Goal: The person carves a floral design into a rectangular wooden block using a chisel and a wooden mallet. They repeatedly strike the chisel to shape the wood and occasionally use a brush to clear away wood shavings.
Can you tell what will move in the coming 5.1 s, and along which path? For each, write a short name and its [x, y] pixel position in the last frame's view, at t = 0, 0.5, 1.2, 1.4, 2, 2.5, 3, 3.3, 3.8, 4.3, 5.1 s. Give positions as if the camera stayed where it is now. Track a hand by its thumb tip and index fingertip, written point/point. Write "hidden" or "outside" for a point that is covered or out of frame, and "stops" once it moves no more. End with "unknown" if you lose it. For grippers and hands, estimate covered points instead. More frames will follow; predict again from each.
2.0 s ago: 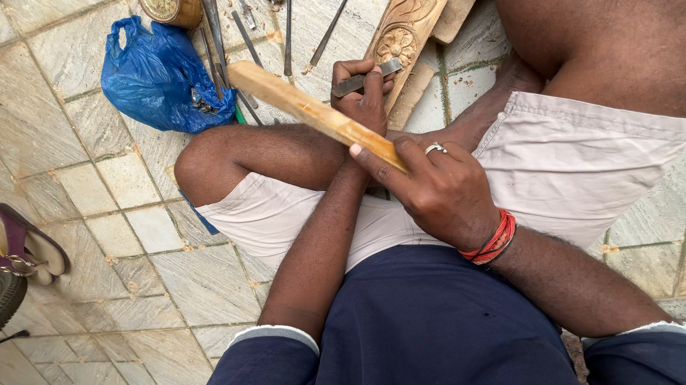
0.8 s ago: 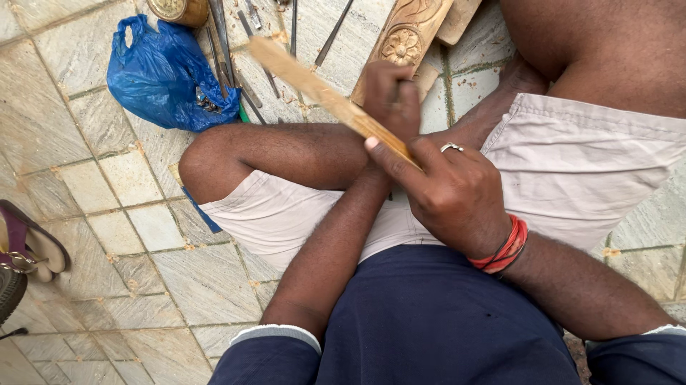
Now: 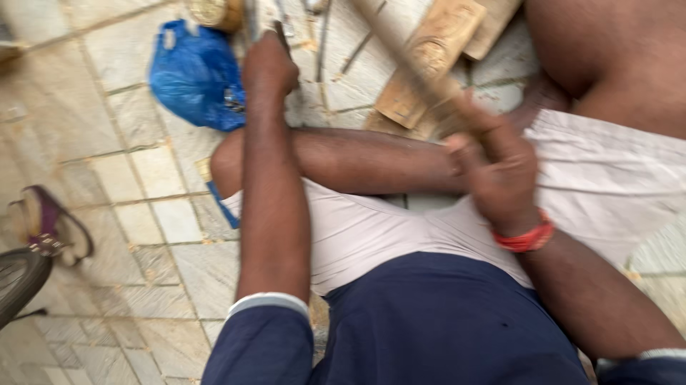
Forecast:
flat wooden mallet stick: [413, 66] [507, 21] [569, 10] [615, 27] [620, 60] [613, 60] [615, 64] [571, 53] [603, 56] [619, 56] [613, 13]
carved wooden block: [431, 62] [431, 62] [431, 62] [431, 62] [431, 62] [431, 62] [431, 62] [431, 62] [431, 62] [431, 62] [410, 27]
wide flat steel chisel: [282, 41] [261, 62] stops
thin dark steel chisel: [358, 51] [358, 51] [402, 0] [491, 105] [470, 93] [473, 92] [473, 93] [472, 92] [470, 92] [469, 92] [387, 57]
left hand: [285, 61]/[280, 45] [333, 12]/[331, 5] [398, 8]/[419, 10] [499, 107]/[504, 97] [505, 108]/[506, 102] [510, 104]/[514, 98] [509, 103]/[512, 99] [508, 99]/[516, 93] [506, 95]/[507, 100] [505, 99]/[509, 95] [423, 67]/[364, 44]
right hand: [454, 138]/[462, 98] [508, 87]/[530, 42] [552, 87]/[576, 34] [562, 125]/[582, 85] [534, 160]/[588, 121] [519, 163]/[581, 121] [520, 164]/[584, 123] [502, 163]/[559, 116] [503, 161]/[570, 121] [515, 160]/[582, 122] [519, 147]/[578, 90]

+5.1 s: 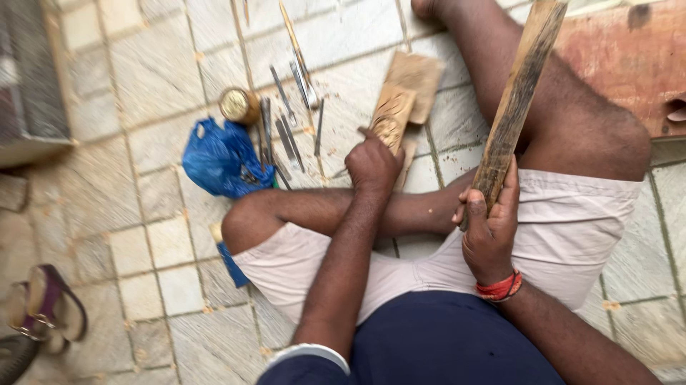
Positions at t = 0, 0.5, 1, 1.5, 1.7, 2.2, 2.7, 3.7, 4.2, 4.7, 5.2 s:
flat wooden mallet stick: [514, 107] [526, 105] [529, 137] [505, 129] [465, 118] [485, 124] [476, 126] [478, 125] [465, 120] [459, 113] [478, 118]
carved wooden block: [391, 120] [360, 110] [363, 124] [363, 124] [363, 124] [363, 124] [363, 124] [363, 124] [363, 124] [351, 117] [392, 131]
thin dark steel chisel: [375, 139] [385, 126] [413, 122] [414, 118] [413, 118] [415, 119] [413, 117] [404, 115] [402, 112] [368, 106] [345, 120]
left hand: [403, 147]/[358, 131] [399, 130]/[393, 133] [439, 116]/[438, 115] [435, 114]/[437, 111] [432, 112]/[436, 113] [433, 113]/[435, 114] [434, 111]/[435, 114] [420, 104]/[424, 108] [416, 101]/[422, 103] [368, 109]/[384, 109] [324, 107]/[334, 104]
right hand: [475, 192]/[508, 154] [486, 184]/[516, 148] [508, 174]/[541, 146] [480, 172]/[513, 144] [457, 177]/[478, 145] [461, 173]/[487, 142] [462, 173]/[488, 143] [460, 177]/[489, 144] [452, 175]/[477, 140] [460, 167]/[481, 127] [474, 161]/[494, 127]

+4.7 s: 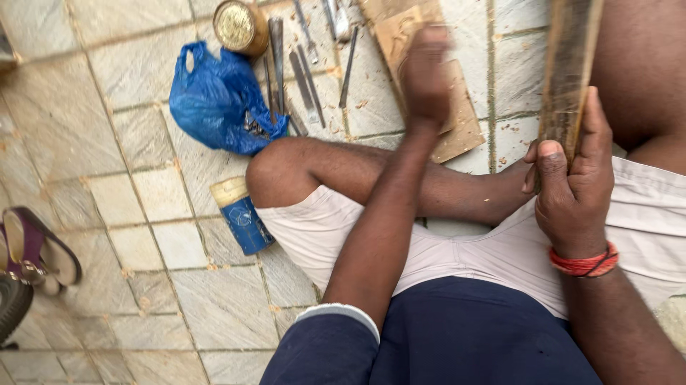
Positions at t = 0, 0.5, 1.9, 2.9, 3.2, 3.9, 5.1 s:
flat wooden mallet stick: [568, 64] [606, 74] [643, 66] [618, 76] [594, 70] [498, 71] [520, 61]
carved wooden block: [405, 53] [458, 85] stops
thin dark steel chisel: [431, 41] [391, 56] [400, 66] [420, 63] [422, 59] [432, 63] [437, 70]
left hand: [433, 45]/[449, 46] [367, 35]/[381, 32] [385, 32]/[405, 31] [434, 84]/[430, 70] [434, 72]/[426, 53] [439, 79]/[431, 59] [441, 80]/[436, 63]
right hand: [551, 141]/[592, 88] [574, 135]/[609, 90] [592, 123]/[630, 82] [584, 123]/[630, 82] [565, 127]/[613, 84] [537, 92]/[547, 47] [539, 58]/[531, 51]

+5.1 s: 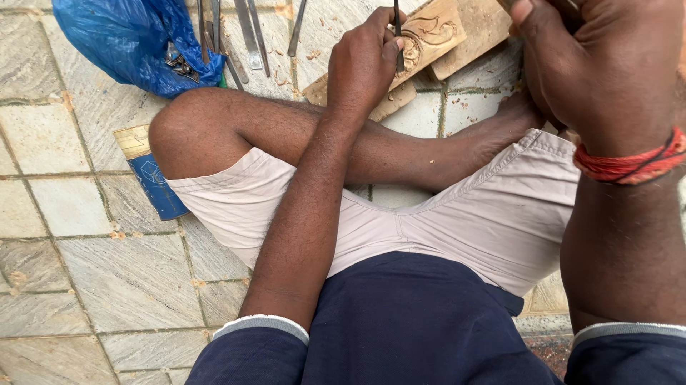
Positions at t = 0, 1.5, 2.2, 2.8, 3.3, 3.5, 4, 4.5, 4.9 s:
flat wooden mallet stick: [536, 9] [595, 16] [619, 18] outside outside stops
thin dark steel chisel: [398, 30] [399, 66] [397, 51] outside outside outside outside stops
left hand: [401, 42]/[397, 21] [398, 70]/[397, 69] [393, 57]/[389, 47] [328, 2]/outside [361, 14]/[355, 4] [349, 30]/[354, 13] outside [447, 55]/[452, 38] outside
right hand: [528, 20]/[519, 10] [579, 32]/outside [593, 27]/outside [482, 7]/outside outside outside outside [468, 24]/outside [402, 52]/[408, 47]

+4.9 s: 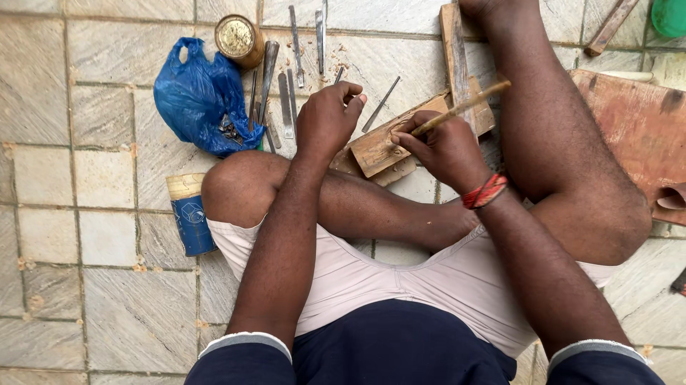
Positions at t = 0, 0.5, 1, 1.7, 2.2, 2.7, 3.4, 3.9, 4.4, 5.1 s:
long thin paintbrush: [452, 111] [411, 113] [419, 115] [383, 42] [389, 49] [378, 40] [369, 50] [371, 49] [368, 49] [372, 68]
wide brush with white handle: [654, 73] [654, 73] [654, 73] [654, 73] [672, 90] outside [449, 102] [421, 112] [445, 98] [483, 131]
left hand: [363, 99]/[356, 93] [360, 96]/[355, 91] [359, 97]/[356, 93] [359, 112]/[347, 103] [365, 103]/[345, 93] [367, 83]/[354, 77] [361, 80]/[358, 76] [361, 81]/[361, 78] [362, 88]/[367, 82] [358, 78]/[360, 70]
right hand: [397, 139]/[402, 136] [394, 140]/[411, 138] [385, 142]/[398, 139] outside outside outside [419, 113]/[440, 92] [399, 132]/[420, 119] [428, 101]/[454, 78] [450, 129]/[473, 122]

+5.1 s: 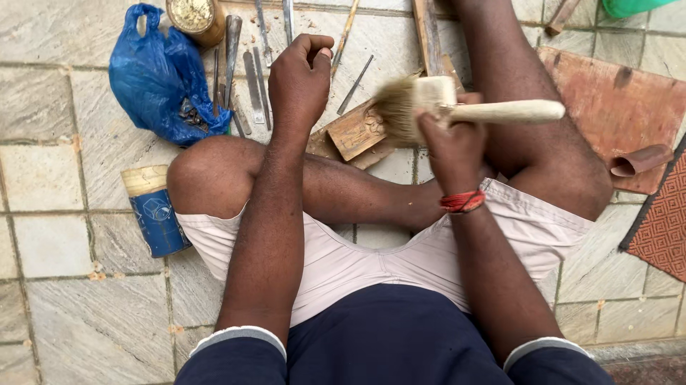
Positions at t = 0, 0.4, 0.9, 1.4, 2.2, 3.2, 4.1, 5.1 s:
wide brush with white handle: [456, 110] [449, 116] [430, 134] [472, 83] outside [374, 22] stops
small narrow steel chisel: [288, 21] [288, 21] [288, 21] [288, 21] [288, 21] outside [425, 115] [434, 120]
left hand: [326, 54]/[327, 45] [319, 54]/[325, 43] [320, 54]/[326, 44] [313, 58]/[328, 49] [340, 87]/[337, 88] [273, 21]/[274, 28] [372, 94]/[365, 93] [359, 78]/[354, 76]
right hand: [423, 108]/[446, 101] [419, 114]/[440, 83] [402, 127]/[421, 98] [441, 84]/[452, 75] outside [442, 93]/[445, 72] [407, 116]/[409, 124] [404, 125]/[413, 128]

